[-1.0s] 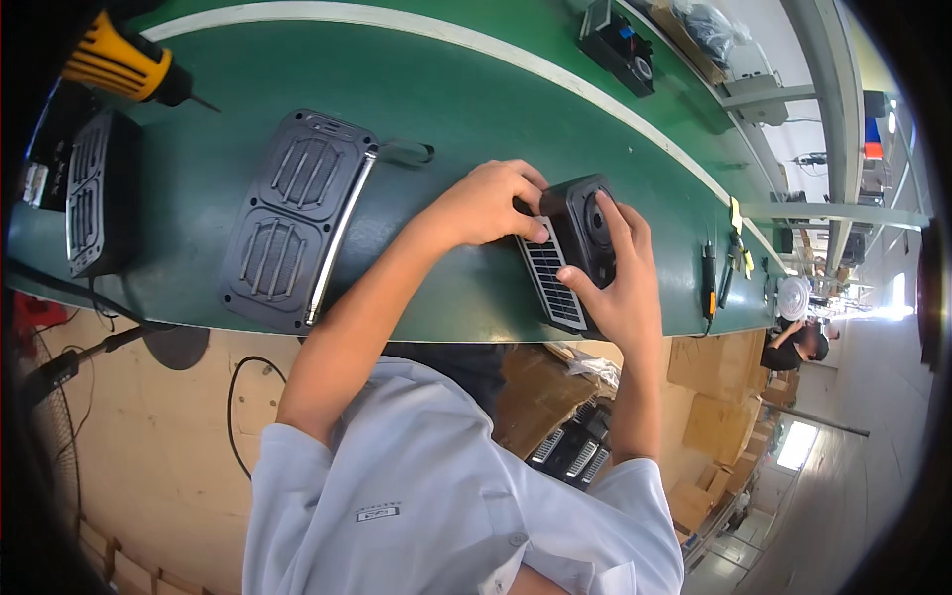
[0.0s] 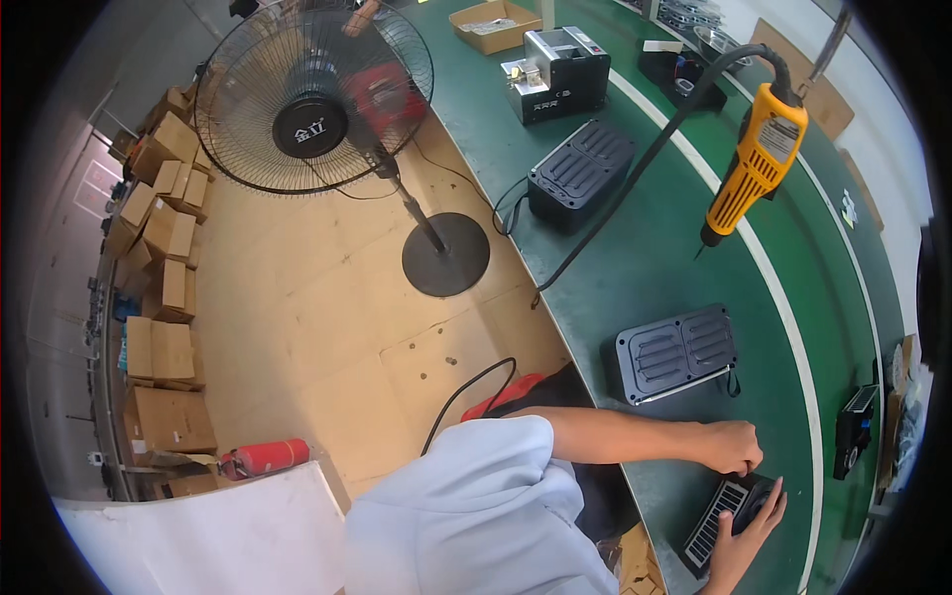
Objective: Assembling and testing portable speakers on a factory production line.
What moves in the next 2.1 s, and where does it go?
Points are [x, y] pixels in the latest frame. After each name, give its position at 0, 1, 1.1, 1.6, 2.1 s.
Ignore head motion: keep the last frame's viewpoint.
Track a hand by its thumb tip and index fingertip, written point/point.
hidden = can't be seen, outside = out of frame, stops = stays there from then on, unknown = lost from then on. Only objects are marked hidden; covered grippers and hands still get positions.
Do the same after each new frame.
left hand: [739, 477]/[742, 471] [733, 482]/[735, 473] [730, 469]/[732, 461] [753, 425]/[756, 424] [743, 447]/[747, 446]

